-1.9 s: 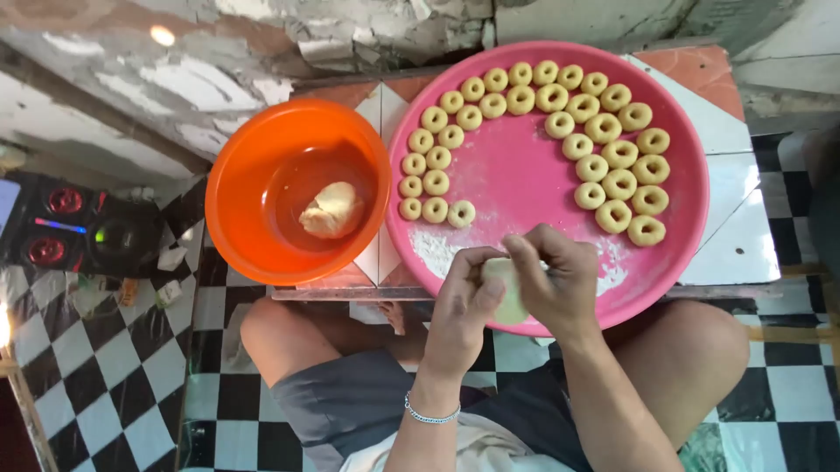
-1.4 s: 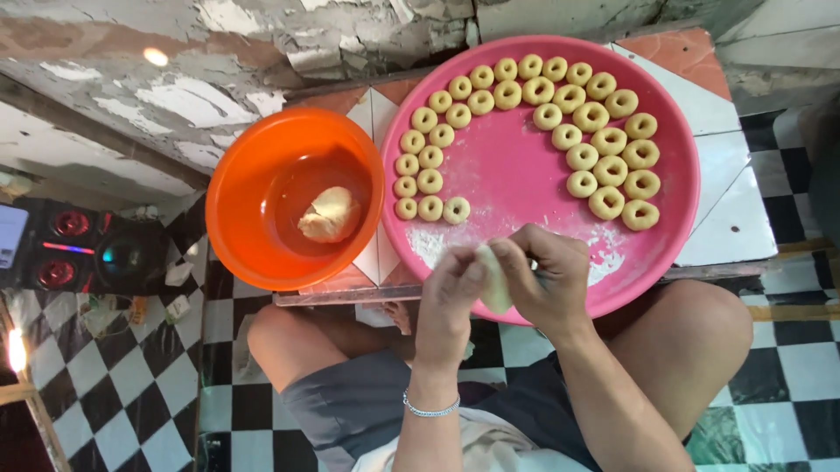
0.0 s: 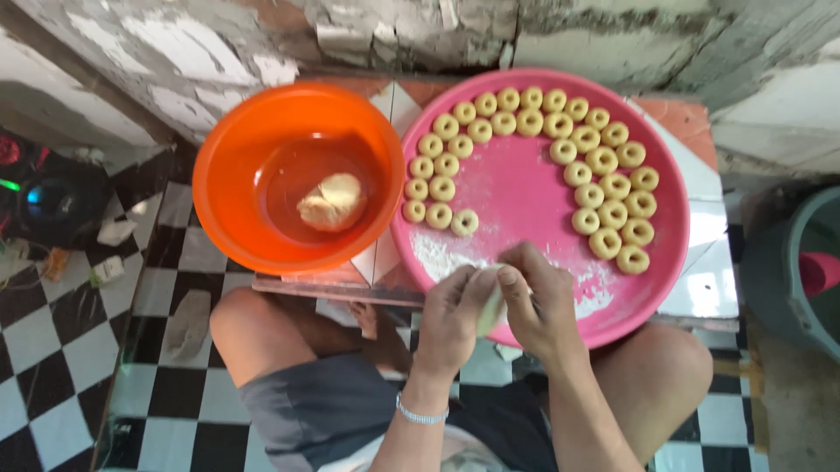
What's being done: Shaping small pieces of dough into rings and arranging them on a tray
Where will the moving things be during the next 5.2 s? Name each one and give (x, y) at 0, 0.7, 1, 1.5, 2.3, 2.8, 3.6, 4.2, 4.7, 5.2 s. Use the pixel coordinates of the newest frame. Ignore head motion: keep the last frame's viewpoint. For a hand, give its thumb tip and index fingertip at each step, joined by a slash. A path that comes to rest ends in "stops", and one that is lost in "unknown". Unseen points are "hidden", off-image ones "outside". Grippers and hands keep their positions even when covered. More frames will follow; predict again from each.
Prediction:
small pale piece of dough: (491, 304) (511, 298) (519, 288) (508, 299) (486, 292) (503, 281) (492, 285) (491, 299) (501, 287) (501, 272)
left hand: (489, 268)/(494, 303) (504, 280)/(497, 254) (504, 268)/(505, 286) (488, 266)/(497, 272) (458, 262)/(468, 277) (490, 277)/(491, 283) (485, 265)/(486, 272) (489, 276)/(483, 259) (484, 266)/(489, 271) (483, 266)/(476, 245)
right hand: (505, 267)/(497, 272) (516, 258)/(520, 295) (523, 257)/(517, 280) (518, 271)/(533, 300) (489, 268)/(486, 277) (533, 252)/(519, 267) (510, 266)/(508, 267) (495, 275)/(494, 279) (526, 251)/(514, 257) (509, 253)/(499, 242)

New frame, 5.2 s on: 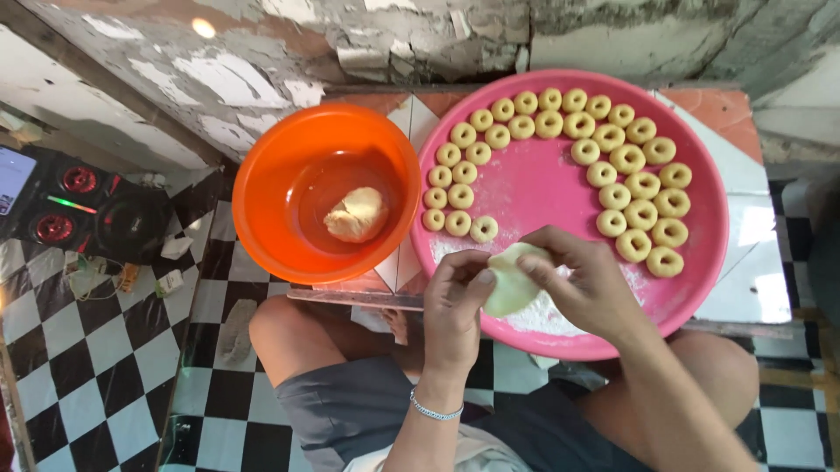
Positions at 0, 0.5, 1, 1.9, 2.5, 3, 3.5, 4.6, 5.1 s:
small pale piece of dough: (513, 278) (514, 271) (548, 202) (513, 225) (488, 242) (491, 251) (489, 256) (504, 246) (492, 266)
left hand: (494, 272)/(488, 252) (509, 255)/(506, 256) (504, 220)/(519, 227) (531, 244)/(511, 214) (488, 247)/(478, 228) (495, 256)/(487, 239) (504, 260)/(487, 239) (497, 263)/(475, 233) (490, 262)/(468, 237)
right hand: (521, 260)/(512, 248) (513, 255)/(506, 263) (553, 223)/(552, 203) (533, 250)/(535, 236) (523, 272)/(522, 272) (525, 277)/(516, 278) (513, 283)/(524, 259) (515, 269)/(517, 262) (512, 285)/(507, 274)

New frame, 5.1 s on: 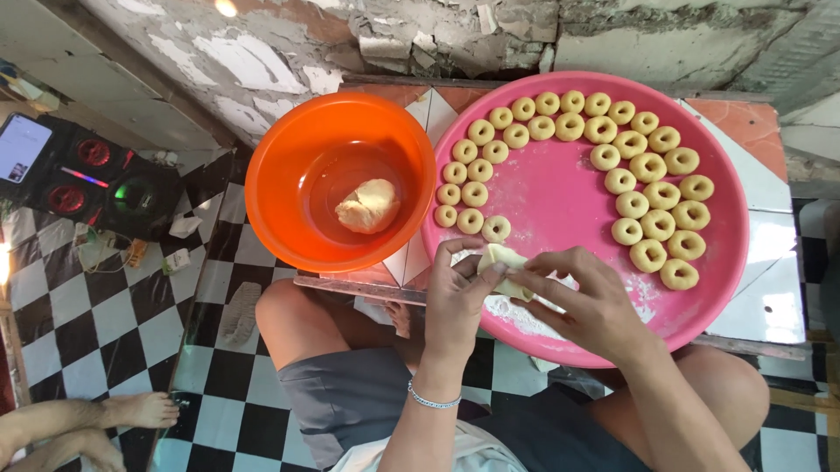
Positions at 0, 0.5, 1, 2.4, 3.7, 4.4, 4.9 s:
small pale piece of dough: (503, 269) (520, 257) (509, 264) (519, 260) (513, 261) (513, 277) (505, 278)
left hand: (501, 264)/(479, 238) (509, 271)/(500, 235) (515, 266)/(497, 240) (497, 256)/(486, 248) (515, 266)/(499, 239) (512, 274)/(505, 259) (510, 274)/(497, 257)
right hand: (522, 289)/(518, 278) (533, 275)/(533, 273) (519, 289)/(522, 274) (533, 277)/(532, 269) (524, 278)/(520, 265) (533, 285)/(531, 281) (523, 299)/(516, 282)

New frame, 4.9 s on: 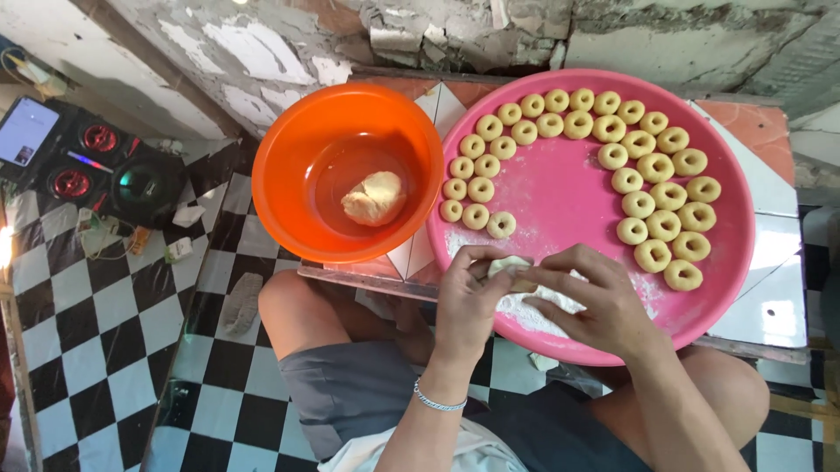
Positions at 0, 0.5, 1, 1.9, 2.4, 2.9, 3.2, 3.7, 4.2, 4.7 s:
small pale piece of dough: (512, 271) (516, 260) (521, 269) (526, 275) (519, 275) (523, 268) (523, 276) (523, 279) (526, 271) (542, 278)
left hand: (517, 268)/(505, 250) (522, 262)/(505, 232) (528, 277)/(515, 243) (511, 267)/(522, 247) (516, 270)/(502, 240) (519, 268)/(526, 241) (521, 270)/(517, 258) (516, 282)/(507, 266) (507, 271)/(510, 260) (532, 281)/(539, 255)
right hand: (530, 292)/(523, 276) (534, 279)/(533, 271) (533, 286)/(544, 259) (534, 291)/(538, 271) (535, 288)/(536, 273) (538, 273)/(542, 259) (535, 286)/(536, 266) (544, 282)/(543, 271) (544, 277)/(539, 275) (550, 278)/(552, 271)

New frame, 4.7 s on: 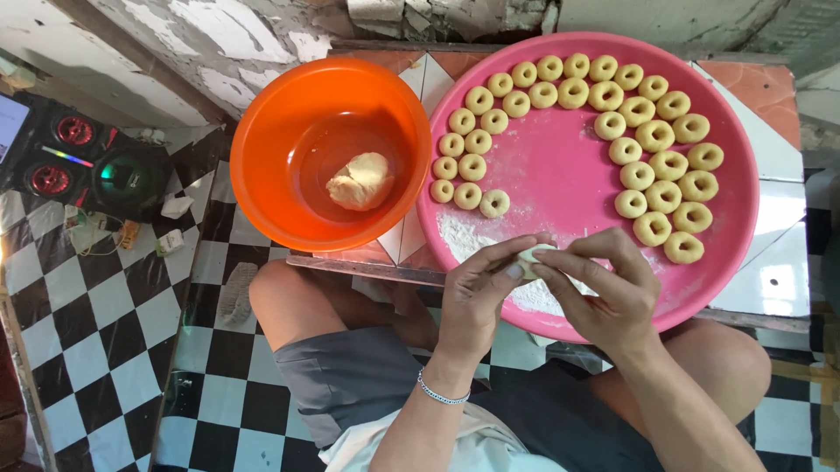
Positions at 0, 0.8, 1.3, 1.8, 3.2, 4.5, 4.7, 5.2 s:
small pale piece of dough: (534, 261) (536, 257) (536, 260) (524, 259) (506, 239) (517, 256) (515, 255) (509, 245)
left hand: (523, 265)/(530, 237) (537, 264)/(542, 231) (529, 254)/(541, 232) (518, 261)/(519, 244) (487, 232)/(474, 206) (512, 268)/(505, 233) (508, 258)/(508, 223) (508, 250)/(493, 220)
right hand: (542, 260)/(543, 253) (543, 254)/(548, 246) (548, 254)/(546, 246) (533, 255)/(536, 245) (531, 247)/(531, 234) (536, 259)/(539, 246) (527, 266)/(535, 247) (524, 258)/(525, 225)

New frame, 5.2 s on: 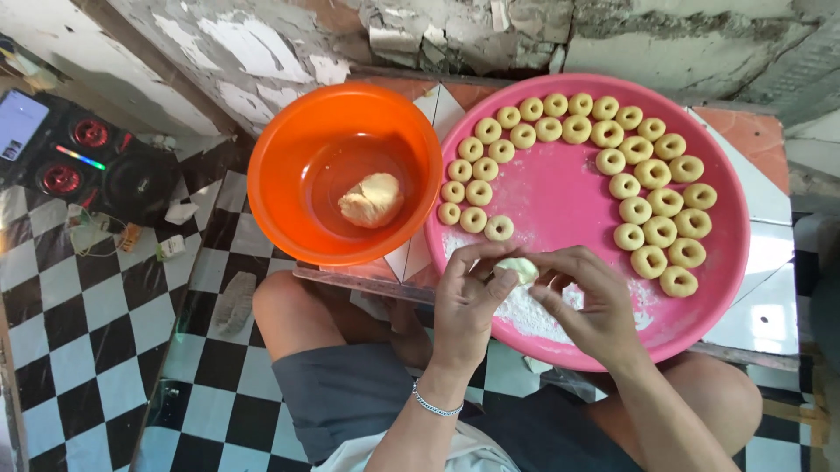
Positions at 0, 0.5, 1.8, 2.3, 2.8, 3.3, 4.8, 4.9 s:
small pale piece of dough: (517, 271) (520, 267) (526, 277) (512, 291) hidden hidden hidden hidden
left hand: (517, 277)/(503, 247) (502, 262)/(510, 243) (525, 288)/(519, 247) (450, 231)/(543, 205) (450, 264)/(533, 204) (460, 273)/(552, 235) (407, 257)/(518, 218) (422, 260)/(532, 229)
right hand: (530, 284)/(533, 253) (528, 284)/(535, 254) (531, 281)/(525, 250) (546, 307)/(527, 250) (447, 363)/(411, 290) (427, 421)/(378, 345) (429, 397)/(393, 322) (456, 369)/(413, 316)

